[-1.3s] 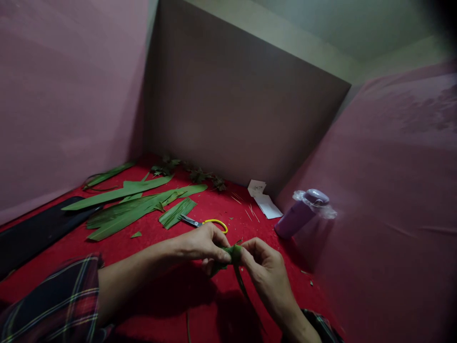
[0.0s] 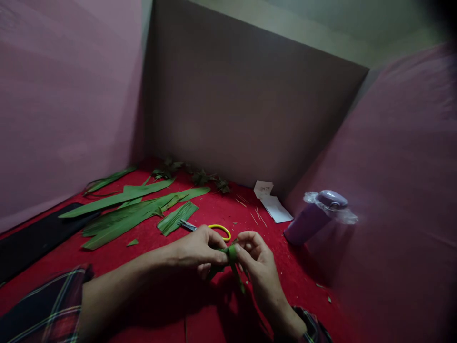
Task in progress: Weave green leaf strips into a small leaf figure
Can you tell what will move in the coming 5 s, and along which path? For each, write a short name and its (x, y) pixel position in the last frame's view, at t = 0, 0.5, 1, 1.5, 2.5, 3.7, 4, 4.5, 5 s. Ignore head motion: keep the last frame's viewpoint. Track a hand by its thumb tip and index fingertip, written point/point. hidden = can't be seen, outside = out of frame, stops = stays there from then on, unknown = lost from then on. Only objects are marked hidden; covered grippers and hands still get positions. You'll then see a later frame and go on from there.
left hand: (231, 261)/(226, 266) (238, 253)/(225, 267) (235, 251)/(223, 262) (236, 250)/(228, 252) (235, 254)/(230, 258) (230, 257)/(231, 260) (234, 255)/(232, 259) (233, 255)/(229, 265) (235, 254)/(227, 268)
right hand: (235, 244)/(240, 241) (236, 245)/(237, 245) (231, 253)/(230, 255) (238, 248)/(233, 251) (237, 249)/(233, 254) (230, 255)/(227, 247) (235, 251)/(230, 246) (238, 249)/(231, 247) (235, 251)/(228, 252)

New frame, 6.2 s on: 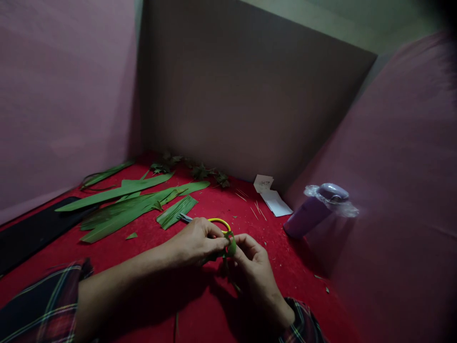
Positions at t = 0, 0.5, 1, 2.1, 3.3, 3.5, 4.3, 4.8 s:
left hand: (232, 241)/(223, 256) (233, 242)/(225, 255) (236, 249)/(236, 241) (225, 255)/(233, 243) (230, 250)/(232, 238) (229, 251)/(232, 239) (230, 248)/(230, 246) (228, 248)/(227, 253)
right hand: (230, 243)/(230, 246) (231, 243)/(230, 249) (229, 248)/(227, 255) (232, 265)/(235, 270) (233, 257)/(242, 263) (235, 263)/(243, 267) (235, 250)/(242, 258) (235, 253)/(243, 260)

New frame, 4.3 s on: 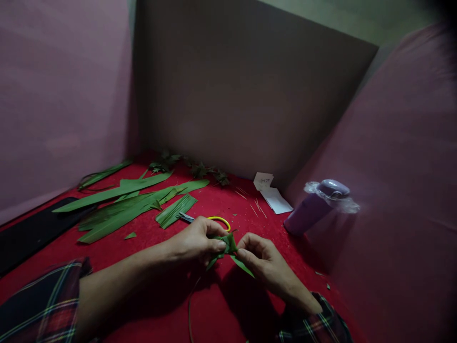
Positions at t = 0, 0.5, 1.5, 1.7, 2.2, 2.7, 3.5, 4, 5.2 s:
woven green leaf figure: (229, 245) (229, 245) (237, 255) (236, 251) (235, 242) (237, 249) stops
left hand: (229, 247)/(230, 244) (227, 247)/(227, 252) (230, 253)/(236, 255) (228, 247)/(235, 250) (240, 245)/(237, 230) (241, 241)/(231, 254) (241, 248)/(228, 257) (239, 238)/(233, 240) (241, 245)/(236, 238)
right hand: (235, 248)/(242, 256) (235, 251)/(243, 258) (255, 260)/(246, 260) (255, 258)/(247, 257) (244, 246)/(246, 257) (242, 250)/(248, 259) (241, 252)/(250, 259) (243, 248)/(249, 255) (243, 246)/(250, 254)

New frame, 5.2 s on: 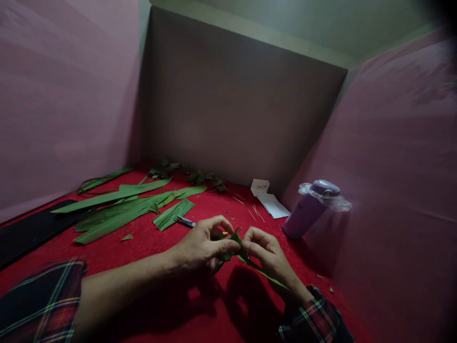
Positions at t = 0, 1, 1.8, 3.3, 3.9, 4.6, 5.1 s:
left hand: (238, 240)/(234, 235) (239, 247)/(232, 237) (237, 243)/(232, 230) (232, 253)/(231, 254) (231, 260)/(234, 241) (231, 247)/(228, 245) (217, 246)/(232, 241)
right hand: (241, 241)/(248, 251) (243, 239)/(248, 249) (242, 239)/(248, 249) (236, 245)/(241, 253) (242, 239)/(247, 248) (245, 239)/(246, 248) (251, 268)/(242, 268)

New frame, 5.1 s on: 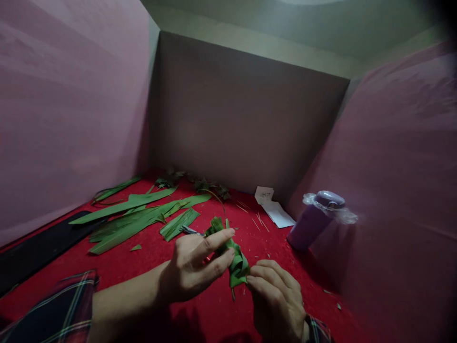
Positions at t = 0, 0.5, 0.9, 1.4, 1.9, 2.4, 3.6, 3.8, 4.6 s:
woven green leaf figure: (236, 261) (238, 258) (237, 255) (239, 256) (236, 258) (237, 260) (236, 249) stops
left hand: (221, 261)/(235, 257) (221, 261)/(236, 252) (223, 253)/(237, 249) (224, 257)/(235, 253) (221, 254)/(229, 250) (223, 257)/(237, 250) (239, 254)/(239, 256) (240, 256)/(238, 260) (236, 249)/(234, 256)
right hand: (254, 284)/(245, 285) (254, 275)/(247, 277) (252, 273)/(246, 276) (252, 263)/(248, 248) (259, 265)/(256, 266) (261, 263)/(260, 262) (246, 257)/(247, 269) (246, 258)/(246, 270) (246, 256)/(243, 252)

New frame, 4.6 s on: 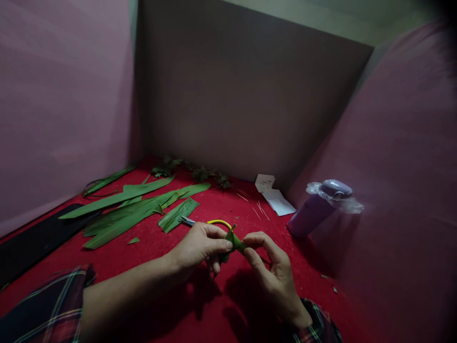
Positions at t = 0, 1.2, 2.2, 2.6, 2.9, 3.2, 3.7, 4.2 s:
woven green leaf figure: (233, 241) (233, 246) (233, 254) (230, 245) (230, 238) (231, 239) (232, 244) (232, 249)
left hand: (236, 244)/(234, 250) (241, 249)/(234, 259) (236, 257)/(231, 266) (234, 244)/(231, 252) (231, 235)/(231, 240) (234, 237)/(233, 244) (234, 247)/(235, 252) (238, 250)/(235, 257)
right hand: (246, 250)/(244, 245) (247, 252)/(242, 247) (258, 238)/(258, 244) (253, 249)/(247, 240) (250, 249)/(244, 264) (239, 250)/(235, 257) (238, 254)/(236, 259) (239, 253)/(235, 265)

